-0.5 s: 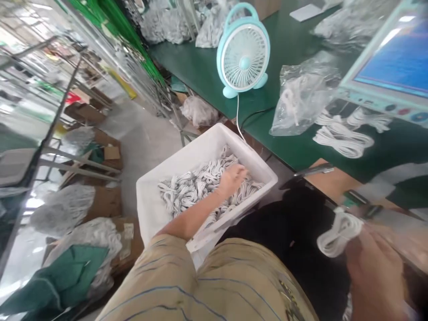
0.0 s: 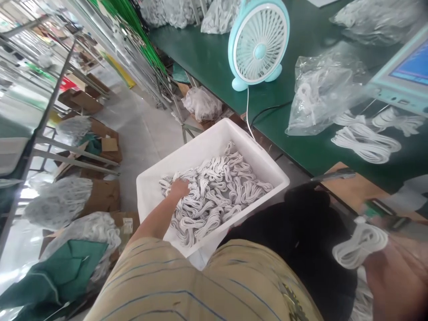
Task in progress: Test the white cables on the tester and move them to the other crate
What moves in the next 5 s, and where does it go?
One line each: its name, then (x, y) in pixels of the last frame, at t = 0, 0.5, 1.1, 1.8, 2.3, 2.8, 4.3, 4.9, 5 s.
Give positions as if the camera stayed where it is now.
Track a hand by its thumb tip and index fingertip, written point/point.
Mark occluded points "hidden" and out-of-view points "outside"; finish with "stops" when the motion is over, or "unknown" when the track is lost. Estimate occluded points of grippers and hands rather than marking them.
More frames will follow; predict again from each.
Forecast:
coiled white cable: hidden (208, 170) (337, 238) (364, 272) (384, 291) (360, 273) (372, 256) (371, 252) (370, 252)
coiled white cable: hidden (202, 167) (329, 234) (347, 265) (341, 280) (333, 253) (331, 232) (335, 242) (335, 241)
left hand: (190, 191)/(189, 184) (204, 148)/(208, 149) (377, 223)/(363, 222) (375, 252)/(366, 248) (355, 302)/(370, 299) (357, 265)/(353, 263) (374, 235)/(357, 233) (376, 227)/(358, 227) (376, 228)/(357, 227)

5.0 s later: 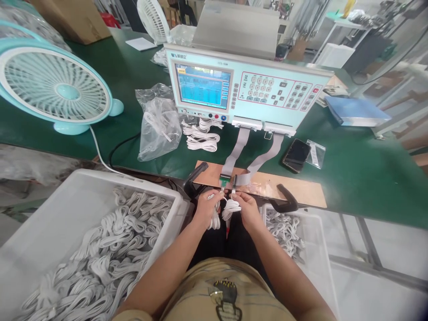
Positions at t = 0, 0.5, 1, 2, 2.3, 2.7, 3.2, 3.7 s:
coiled white cable: (215, 218) (217, 217) (214, 222) (231, 229) (234, 225) (233, 237) (235, 245) (226, 233)
left hand: (225, 192)/(222, 197) (224, 191)/(223, 198) (226, 189)/(225, 199) (228, 197)/(230, 208) (233, 211)/(232, 203) (230, 229)/(235, 233) (234, 235)/(236, 239) (227, 217)/(229, 224)
right hand: (234, 195)/(232, 196) (233, 194)/(230, 194) (233, 193)/(228, 193) (257, 246)/(253, 235) (238, 241)/(237, 233) (234, 233)/(235, 237) (237, 226)/(239, 232) (229, 232)/(224, 235)

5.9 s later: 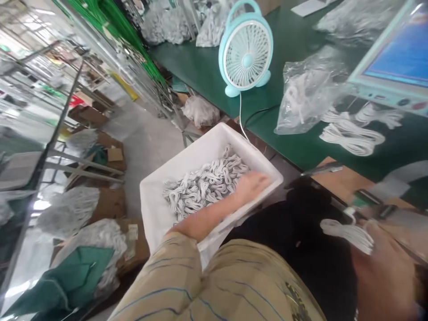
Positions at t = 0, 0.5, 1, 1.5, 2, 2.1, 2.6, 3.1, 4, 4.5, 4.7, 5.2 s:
coiled white cable: hidden hidden (346, 232) (363, 245) hidden hidden hidden hidden hidden hidden hidden hidden
coiled white cable: hidden hidden (219, 200) (318, 245) (338, 271) (347, 276) (395, 294) (367, 287) (368, 252) (367, 249) (369, 249) (368, 242)
coiled white cable: hidden hidden (228, 185) (332, 229) (311, 250) (315, 251) (327, 245) (335, 269) (327, 237) (334, 231) (338, 232) (341, 234)
left hand: (268, 183)/(266, 182) (191, 191)/(184, 186) (245, 166)/(244, 169) (370, 221)/(355, 230) (348, 230)/(348, 248) (347, 233)/(347, 251) (354, 243)/(335, 246) (374, 280)/(360, 277) (354, 233)/(356, 233) (362, 228)/(351, 232) (366, 227)/(351, 234) (363, 217)/(351, 225)

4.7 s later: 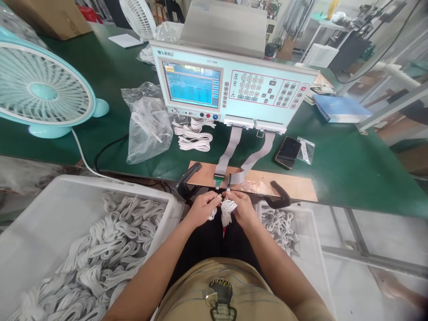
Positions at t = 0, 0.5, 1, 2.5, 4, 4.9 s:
coiled white cable: (213, 213) (216, 212) (215, 211) (216, 213) (230, 225) (226, 210)
left hand: (221, 198)/(220, 208) (219, 192)/(219, 201) (217, 192)/(218, 201) (220, 189)/(219, 198) (233, 217)/(229, 215) (216, 197)/(217, 201)
right hand: (227, 193)/(225, 194) (227, 193)/(225, 194) (226, 193)/(224, 193) (229, 191)/(224, 195) (237, 222)/(235, 225) (229, 194)/(227, 198)

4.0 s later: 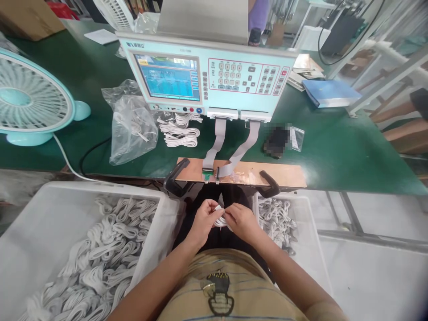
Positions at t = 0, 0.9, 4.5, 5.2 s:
coiled white cable: (220, 217) (215, 203) hidden hidden
left hand: (222, 209)/(219, 207) (203, 191)/(206, 195) unknown
right hand: (226, 214)/(226, 217) (216, 187)/(216, 191) (254, 227)/(249, 216) (219, 203)/(216, 208)

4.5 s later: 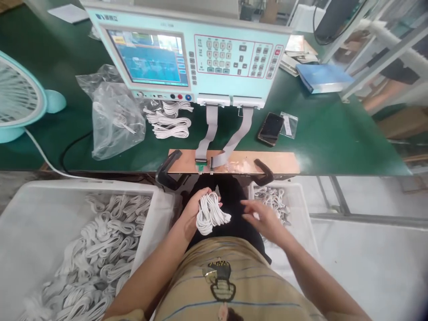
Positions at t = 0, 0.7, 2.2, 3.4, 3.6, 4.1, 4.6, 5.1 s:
coiled white cable: hidden (212, 202) (210, 193) (209, 193) (209, 196) hidden hidden hidden
coiled white cable: hidden (198, 220) (192, 208) (195, 207) (196, 210) (208, 214) (237, 198) (232, 197)
right hand: (250, 214)/(245, 204) (214, 192)/(212, 198) (209, 176)/(210, 182) (209, 174)/(205, 177) (209, 174)/(206, 178) (252, 204)/(256, 203) (238, 195)/(230, 195) (233, 196)/(226, 196)

